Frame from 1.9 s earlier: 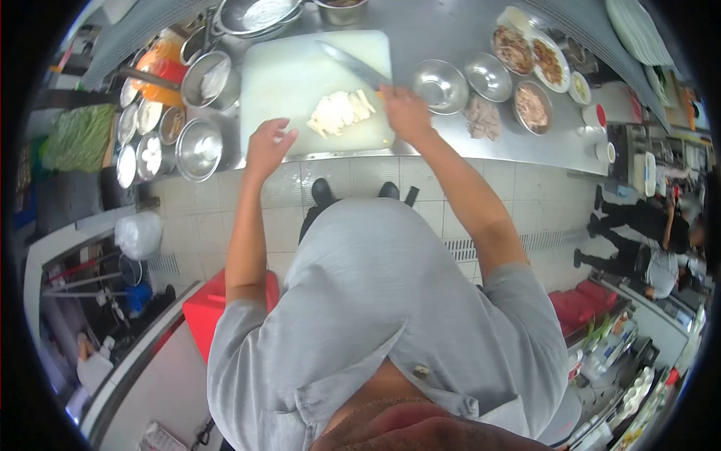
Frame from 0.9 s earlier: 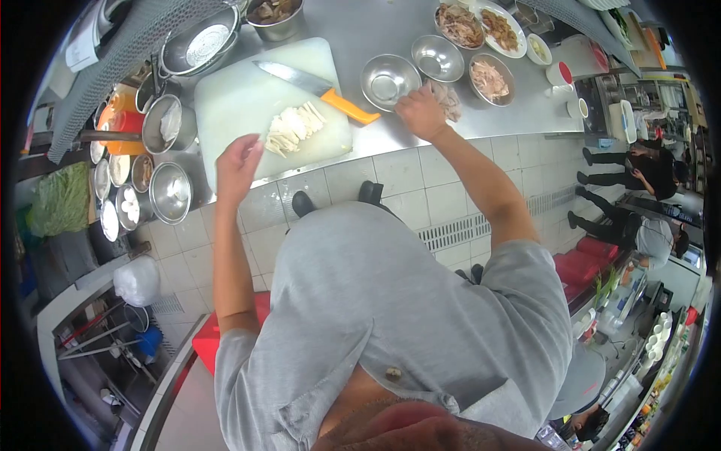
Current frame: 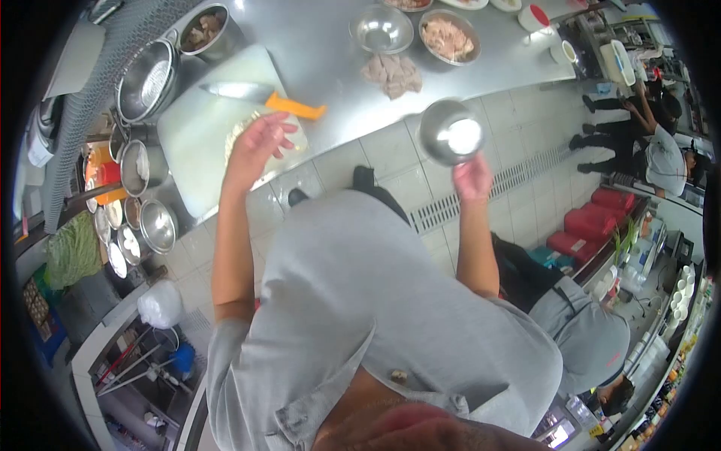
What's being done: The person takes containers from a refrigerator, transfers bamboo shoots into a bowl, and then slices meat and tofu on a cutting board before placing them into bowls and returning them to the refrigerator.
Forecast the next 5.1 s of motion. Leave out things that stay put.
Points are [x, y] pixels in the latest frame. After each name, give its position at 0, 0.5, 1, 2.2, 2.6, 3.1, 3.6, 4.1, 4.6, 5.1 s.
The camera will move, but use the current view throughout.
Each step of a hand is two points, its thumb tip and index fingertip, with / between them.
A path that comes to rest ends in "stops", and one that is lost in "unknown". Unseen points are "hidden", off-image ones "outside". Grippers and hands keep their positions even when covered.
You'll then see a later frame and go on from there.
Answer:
knife with orange handle: [264, 95] [264, 95] [264, 95] [264, 95] [264, 95] [264, 95] [264, 95] [264, 95] [264, 95] [285, 101]
larger steel bowl: [452, 132] [353, 109] [164, 167] [206, 184] [217, 162] [233, 146] [302, 62] stops
smaller steel bowl: [382, 29] [382, 29] [382, 29] [382, 29] [382, 29] [382, 29] [382, 29] [326, 31] [175, 138] [175, 138]
portion of white tofu strips: [247, 122] [247, 122] [247, 122] [234, 114] [217, 164] [234, 147] [304, 63] stops
left hand: [278, 126]/[287, 115] [280, 129]/[287, 137] [152, 194]/[157, 195] [191, 203]/[190, 217] [198, 182]/[197, 196] [203, 165]/[208, 172] [197, 173]/[200, 170] [196, 177]/[203, 175] [218, 185]/[208, 180] [259, 157]/[221, 141]
right hand: [480, 147]/[470, 134] [373, 154]/[371, 150] [291, 130]/[293, 109] [222, 139]/[226, 119] [194, 160]/[194, 144] [246, 135]/[251, 127] [347, 57]/[355, 52] [333, 69]/[333, 65] [248, 132]/[229, 113] [309, 129]/[304, 110]

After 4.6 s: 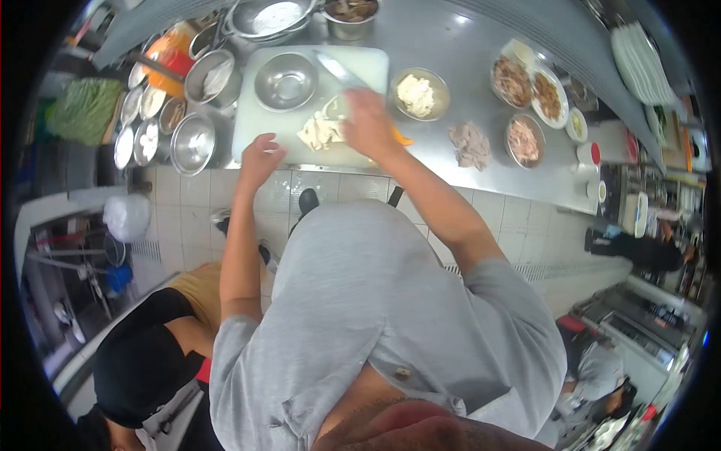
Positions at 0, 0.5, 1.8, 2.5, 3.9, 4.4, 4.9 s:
knife with orange handle: [350, 81] [380, 117] [380, 112] [394, 184] [295, 109] stops
smaller steel bowl: [286, 81] [286, 81] [287, 84] [308, 191] [333, 138] [363, 122] [393, 121]
portion of white tofu strips: [322, 129] [334, 127] [280, 88] [305, 195] [344, 138] [372, 124] [398, 122]
left hand: [286, 147]/[275, 136] [337, 148]/[311, 111] [267, 97]/[263, 106] [289, 202]/[288, 205] [298, 147]/[295, 154] [331, 125]/[327, 130] [360, 115]/[351, 118]
right hand: [350, 122]/[347, 95] [397, 154]/[400, 135] [405, 144]/[402, 124] [404, 189]/[389, 173] [429, 102]/[421, 95] [431, 92]/[434, 84] [418, 111]/[421, 103]

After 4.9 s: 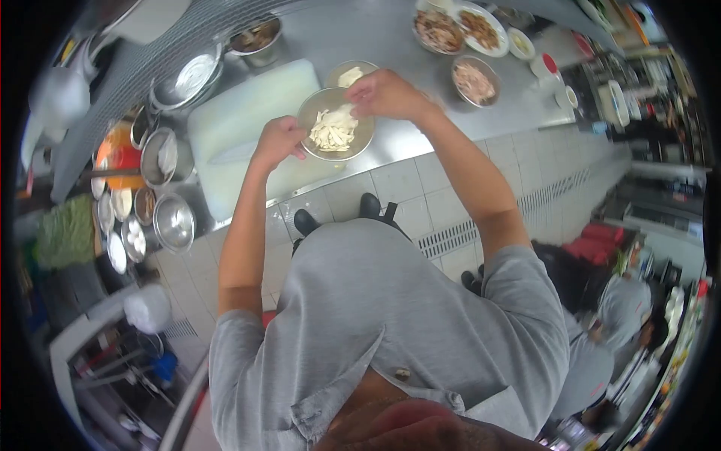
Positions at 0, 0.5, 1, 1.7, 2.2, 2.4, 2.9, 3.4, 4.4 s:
smaller steel bowl: [336, 124] [485, 172] [574, 199] [631, 210] [645, 213] [649, 218] [648, 228] [654, 233] [667, 223]
portion of white tofu strips: [333, 129] [485, 174] [574, 198] [630, 208] [645, 211] [648, 216] [648, 226] [653, 231] hidden
glass refrigerator door: hidden hidden hidden [621, 210] [621, 210] [621, 210] [621, 210] [665, 217] [675, 207]
left hand: [305, 132]/[298, 138] [457, 154]/[452, 154] [570, 181]/[567, 177] [631, 194]/[628, 193] [644, 182]/[643, 181] [657, 192]/[656, 192] [677, 221]/[677, 219] [678, 232]/[678, 231] [682, 196]/[681, 199]
right hand: [355, 104]/[354, 95] [512, 189]/[513, 192] [579, 216]/[577, 224] [626, 219]/[630, 220] [641, 216]/[643, 219] [646, 219]/[647, 221] [646, 228]/[647, 231] [652, 231]/[652, 234] [666, 220]/[666, 223]

